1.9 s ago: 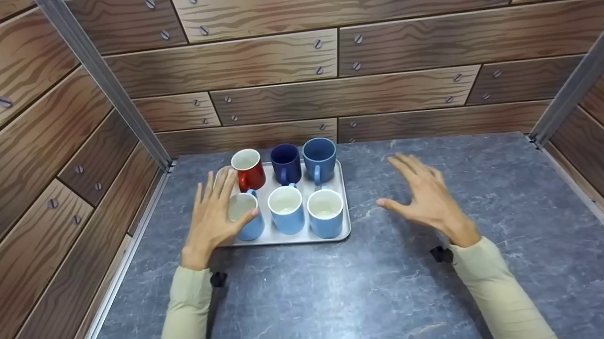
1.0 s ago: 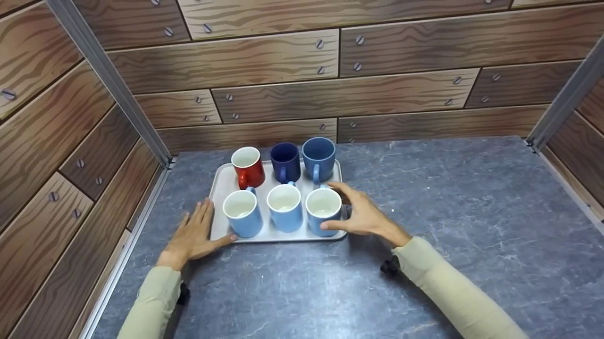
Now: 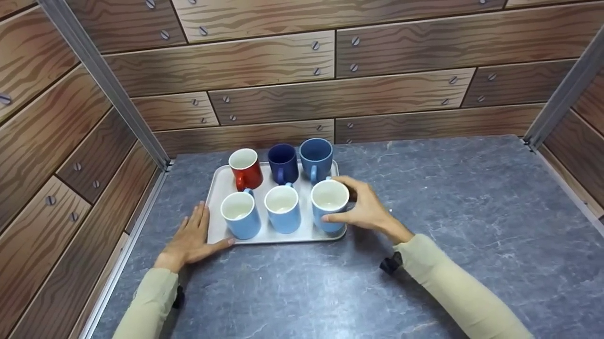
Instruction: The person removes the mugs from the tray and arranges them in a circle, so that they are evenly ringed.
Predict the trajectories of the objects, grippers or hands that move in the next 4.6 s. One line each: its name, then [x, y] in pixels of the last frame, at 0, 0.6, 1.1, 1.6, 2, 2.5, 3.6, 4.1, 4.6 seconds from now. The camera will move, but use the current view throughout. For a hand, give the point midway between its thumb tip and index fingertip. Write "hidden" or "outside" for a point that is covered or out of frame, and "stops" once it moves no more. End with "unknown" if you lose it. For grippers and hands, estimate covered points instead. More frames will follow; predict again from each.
light blue mug with white interior: [329, 205] [368, 183] [402, 168] [426, 167] [436, 173] [437, 180] stops
right hand: [333, 204] [371, 182] [404, 166] [429, 164] [439, 170] [440, 176] [443, 168] [390, 167] [331, 187]

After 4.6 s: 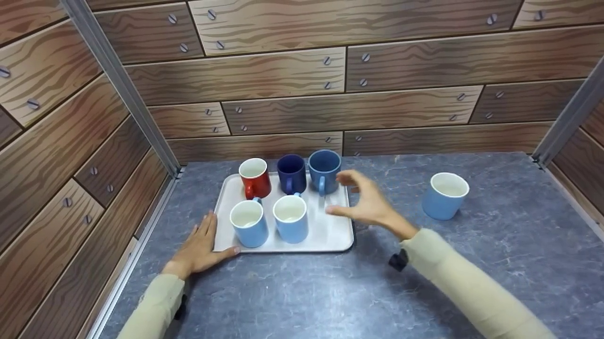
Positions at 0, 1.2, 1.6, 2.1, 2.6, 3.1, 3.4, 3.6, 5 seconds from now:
light blue mug with white interior: [291, 218] [290, 219] [292, 218] [306, 208] [333, 206] [368, 213] [389, 215] [407, 216] [502, 198]
right hand: [339, 198] [293, 217] [295, 216] [307, 205] [334, 203] [367, 209] [389, 211] [406, 211] [501, 192]

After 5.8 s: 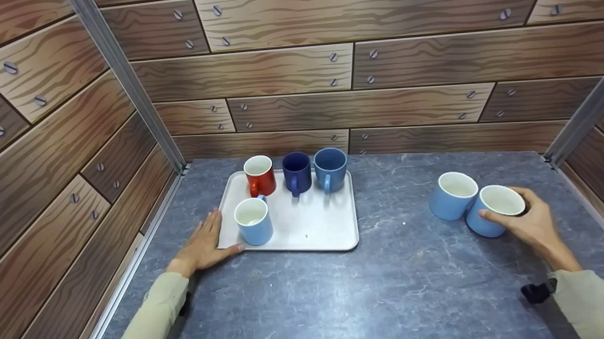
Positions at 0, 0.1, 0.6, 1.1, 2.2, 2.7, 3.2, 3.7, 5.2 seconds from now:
right hand: [495, 205] [493, 205] [492, 206] [492, 206] [448, 183] [371, 192] [305, 205] [272, 211] [267, 217]

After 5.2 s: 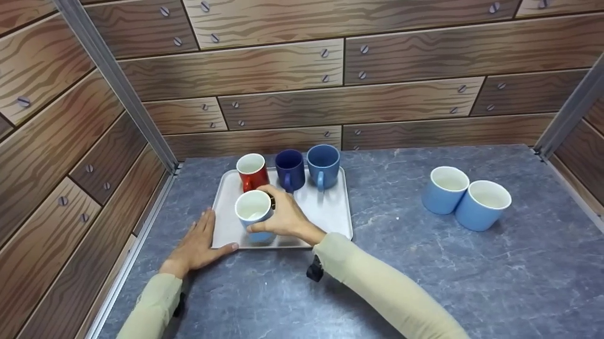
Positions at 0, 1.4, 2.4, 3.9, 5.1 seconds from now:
light blue mug with white interior: [256, 215] [347, 204] [413, 210] [498, 231] [483, 234]
right hand: [261, 215] [350, 202] [413, 206] [500, 227] [487, 232]

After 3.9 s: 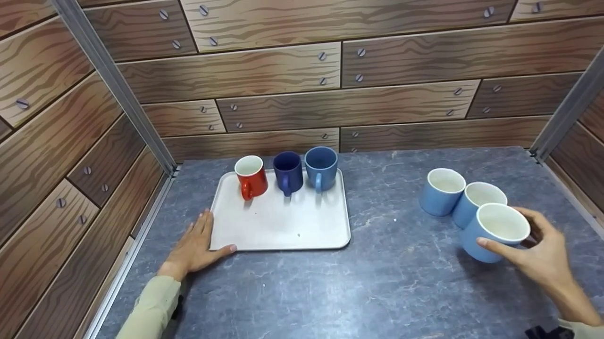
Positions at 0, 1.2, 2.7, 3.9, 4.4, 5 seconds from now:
light blue mug with white interior: [494, 233] [479, 235] stops
right hand: [496, 228] [484, 233] [419, 202] [324, 190] [319, 188] [325, 185]

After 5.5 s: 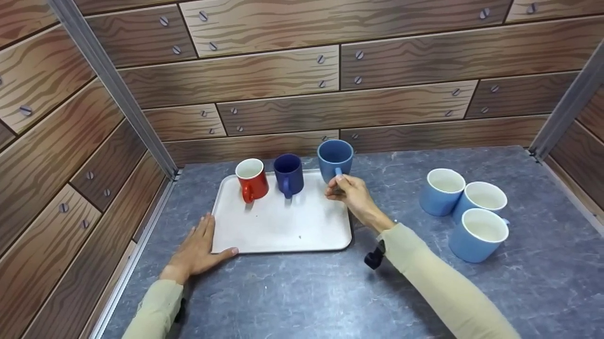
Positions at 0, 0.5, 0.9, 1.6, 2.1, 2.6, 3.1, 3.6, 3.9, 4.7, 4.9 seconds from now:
solid steel-blue mug: [335, 163] [355, 166] [374, 172] [397, 187] [404, 193] [409, 195] stops
right hand: [341, 185] [370, 190] [394, 197] [420, 210] [426, 216] [429, 218] [431, 219] [431, 216] [433, 216] [439, 215] [437, 210]

